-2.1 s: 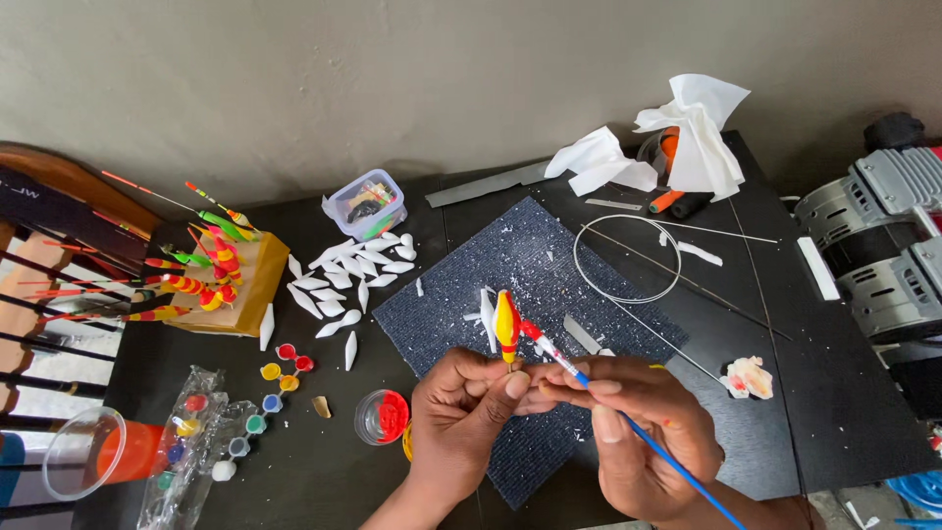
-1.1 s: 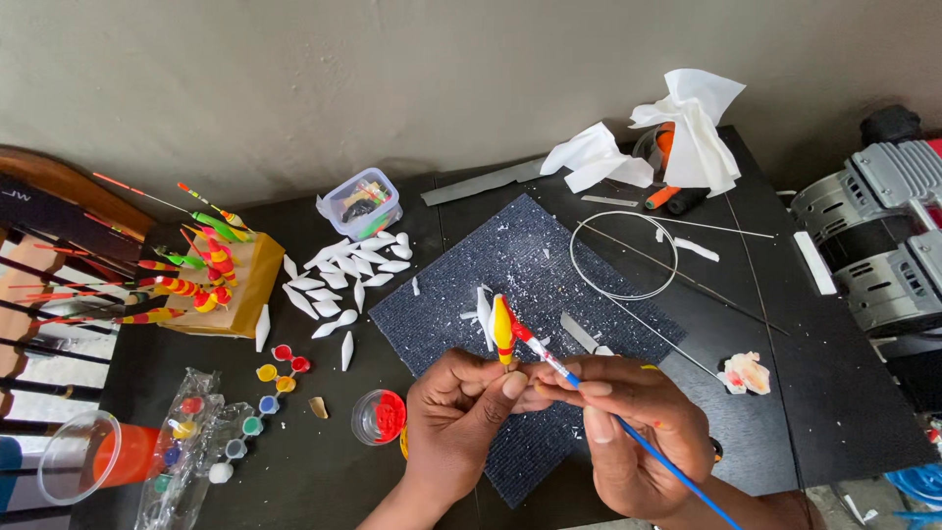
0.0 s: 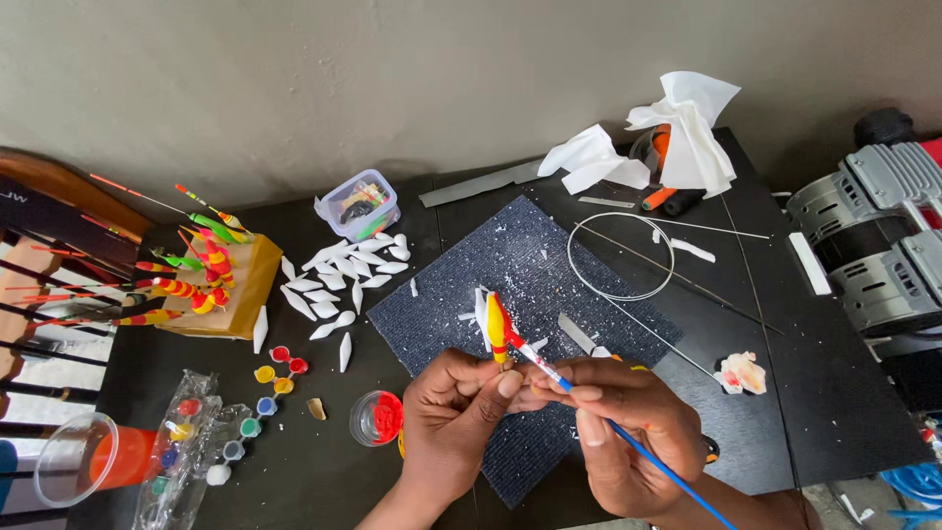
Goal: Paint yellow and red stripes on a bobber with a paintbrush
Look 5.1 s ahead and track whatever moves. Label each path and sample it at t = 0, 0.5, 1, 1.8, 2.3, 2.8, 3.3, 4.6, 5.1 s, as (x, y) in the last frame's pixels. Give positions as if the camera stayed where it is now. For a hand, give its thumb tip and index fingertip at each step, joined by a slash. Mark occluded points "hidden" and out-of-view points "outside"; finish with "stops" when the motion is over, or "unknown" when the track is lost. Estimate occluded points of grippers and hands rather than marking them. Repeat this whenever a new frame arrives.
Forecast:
red, yellow and white bobber: (496, 324) (496, 317) (475, 314) (520, 275) (570, 228) (593, 220) (592, 228) (493, 324) (287, 322)
blue paintbrush with red tip: (617, 428) (621, 433) (609, 376) (615, 355) (649, 323) (668, 322) (667, 329) (607, 409) (517, 424)
left hand: (510, 386)/(504, 375) (505, 383)/(502, 372) (494, 366)/(491, 364) (549, 457)/(542, 428) outside outside outside (509, 375)/(515, 364) (309, 356)/(316, 350)
right hand: (591, 412)/(586, 396) (598, 421)/(582, 404) (551, 375)/(569, 355) (547, 345)/(571, 336) (583, 298)/(615, 295) (601, 294)/(635, 293) (599, 309)/(630, 307) (562, 390)/(559, 383) (479, 435)/(470, 421)

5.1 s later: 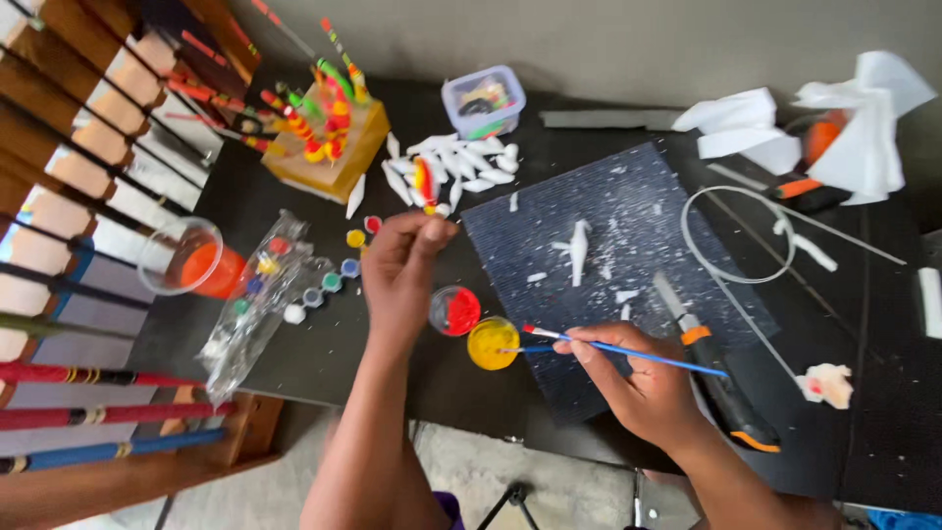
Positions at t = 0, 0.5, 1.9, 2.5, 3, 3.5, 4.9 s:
red, yellow and white bobber: (424, 184) (445, 184) (470, 191) (462, 191) (456, 186) (450, 176) (674, 252)
blue paintbrush with red tip: (624, 352) (534, 322) (501, 304) (493, 302) (497, 298) (504, 297) (811, 383)
left hand: (437, 224)/(440, 222) (445, 218)/(450, 215) (460, 221)/(464, 215) (454, 222)/(458, 215) (450, 219)/(454, 211) (450, 218)/(452, 209) (659, 328)/(660, 311)
right hand: (581, 351)/(573, 336) (502, 324)/(496, 314) (480, 312)/(475, 307) (479, 312)/(478, 306) (480, 307)/(479, 304) (480, 310)/(480, 307) (767, 367)/(787, 349)

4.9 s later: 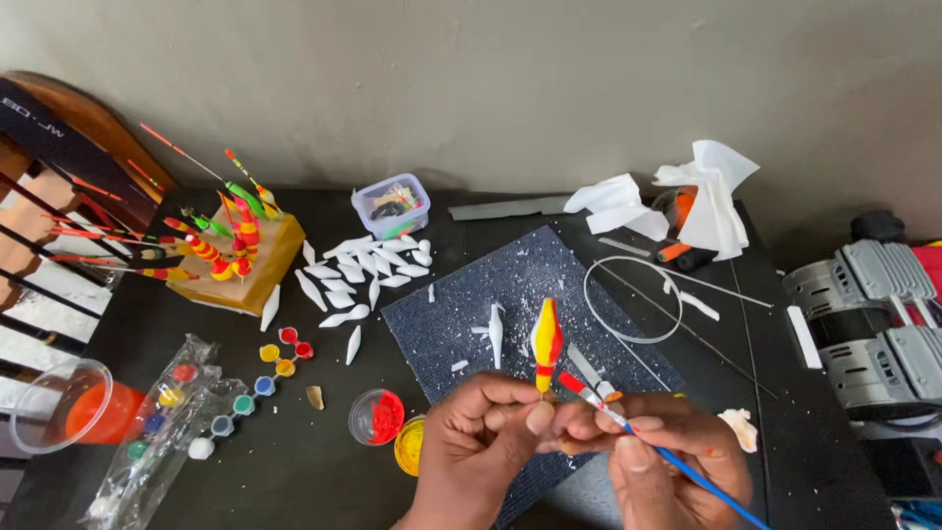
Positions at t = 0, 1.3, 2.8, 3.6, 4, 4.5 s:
red, yellow and white bobber: (546, 342) (566, 360) (579, 360) (573, 359) stops
blue paintbrush with red tip: (665, 455) hidden (574, 298) (630, 304) (682, 309) hidden
left hand: (544, 417)/(544, 399) (558, 438)/(553, 418) (561, 441)/(558, 424) (555, 440)/(554, 425) (554, 436)/(555, 422) (550, 431)/(552, 418)
right hand: (630, 444)/(643, 425) (654, 457)/(658, 435) (670, 432)/(659, 412) (670, 427)/(655, 408) (670, 425)/(655, 406) (690, 427)/(675, 400)

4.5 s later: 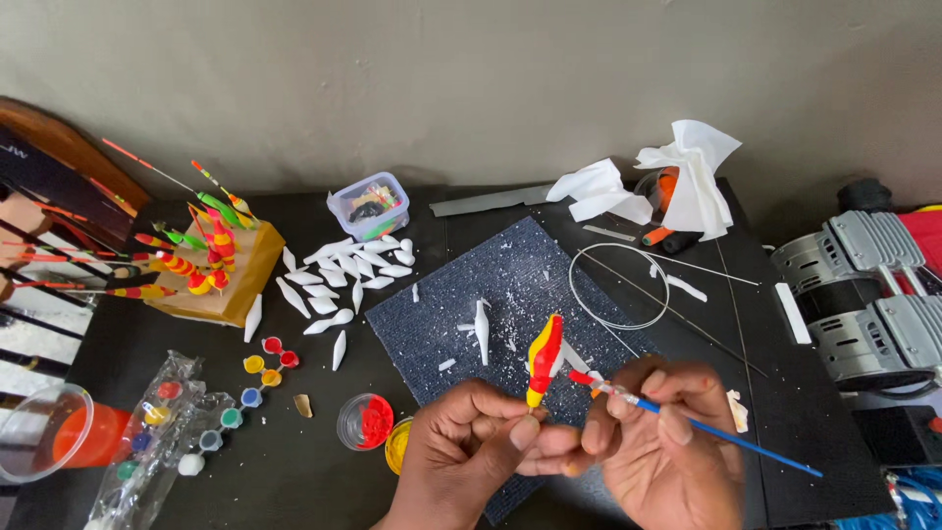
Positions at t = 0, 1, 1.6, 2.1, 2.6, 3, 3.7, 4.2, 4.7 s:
red, yellow and white bobber: (545, 356) (292, 280) (186, 287) (161, 302) (184, 313) (176, 309) (184, 302) (235, 270) (406, 290)
blue paintbrush with red tip: (692, 424) (639, 415) (428, 382) (416, 390) (424, 389) stops
blue paintbrush with yellow tip: hidden (477, 435) (477, 435) (477, 435) (480, 436) (459, 431) (444, 428) (538, 385) (649, 408)
left hand: (531, 431)/(533, 418) (329, 342)/(347, 341) (198, 384)/(234, 359) (174, 403)/(210, 372) (189, 408)/(230, 377) (188, 406)/(227, 372) (190, 400)/(232, 363) (247, 357)/(293, 336) (414, 368)/(433, 359)
right hand: (668, 421)/(653, 394) (619, 416)/(599, 394) (435, 361)/(428, 378) (445, 359)/(437, 380) (481, 443)/(481, 431) (479, 423)/(453, 424) (456, 414)/(435, 416) (547, 407)/(541, 388) (624, 510)/(631, 463)

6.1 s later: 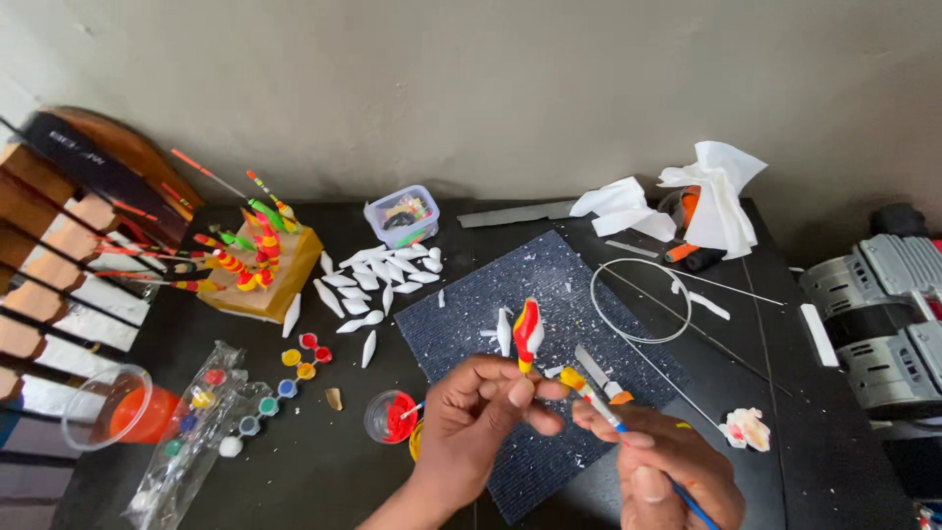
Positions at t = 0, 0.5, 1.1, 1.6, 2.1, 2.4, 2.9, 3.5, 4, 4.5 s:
red, yellow and white bobber: (527, 333) (552, 365) (553, 366) (559, 370) (559, 369) (557, 368) (554, 365) (551, 364) stops
blue paintbrush with yellow tip: hidden hidden (756, 390) (726, 381) (727, 375) (723, 380) (707, 388) (691, 404) (685, 416) (682, 412)
left hand: (524, 390)/(533, 381) (540, 414)/(550, 404) (541, 416)/(547, 404) (543, 417)/(549, 407) (544, 416)/(550, 406) (543, 416)/(549, 406) (542, 414)/(546, 405) stops
right hand: (650, 475)/(631, 442) (667, 462)/(661, 426) (656, 469)/(649, 433) (657, 465)/(650, 433) (657, 464)/(647, 431) (650, 461)/(643, 432) (648, 462)/(641, 431) (646, 470)/(636, 435) (640, 474)/(627, 442) (634, 472)/(621, 440)

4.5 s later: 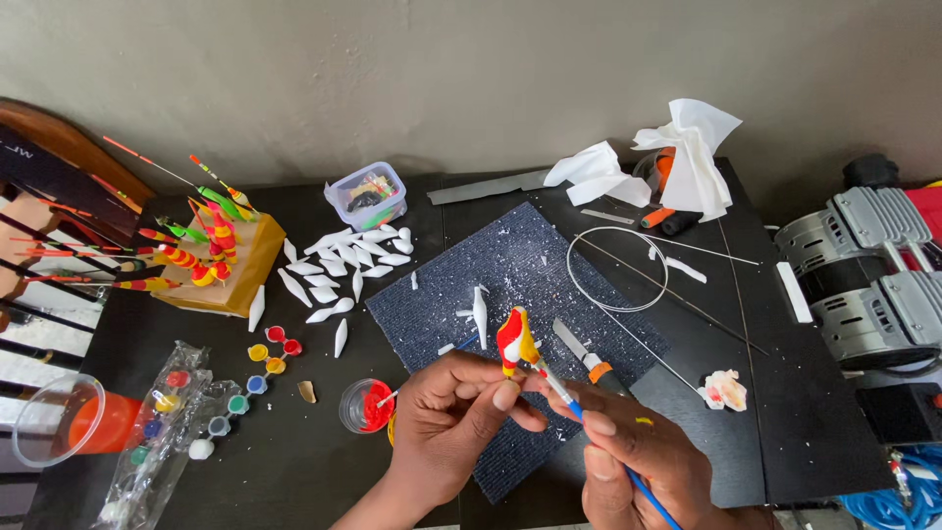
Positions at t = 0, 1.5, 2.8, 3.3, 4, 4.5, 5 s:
blue paintbrush with yellow tip: (602, 436) (592, 439) (623, 426) (623, 425) (618, 429) (613, 433) (608, 438)
right hand: (605, 450)/(591, 418) (593, 451)/(578, 418) (624, 437)/(614, 406) (618, 434)/(611, 406) (612, 439)/(606, 406) (610, 442)/(598, 408) (600, 446)/(590, 412)

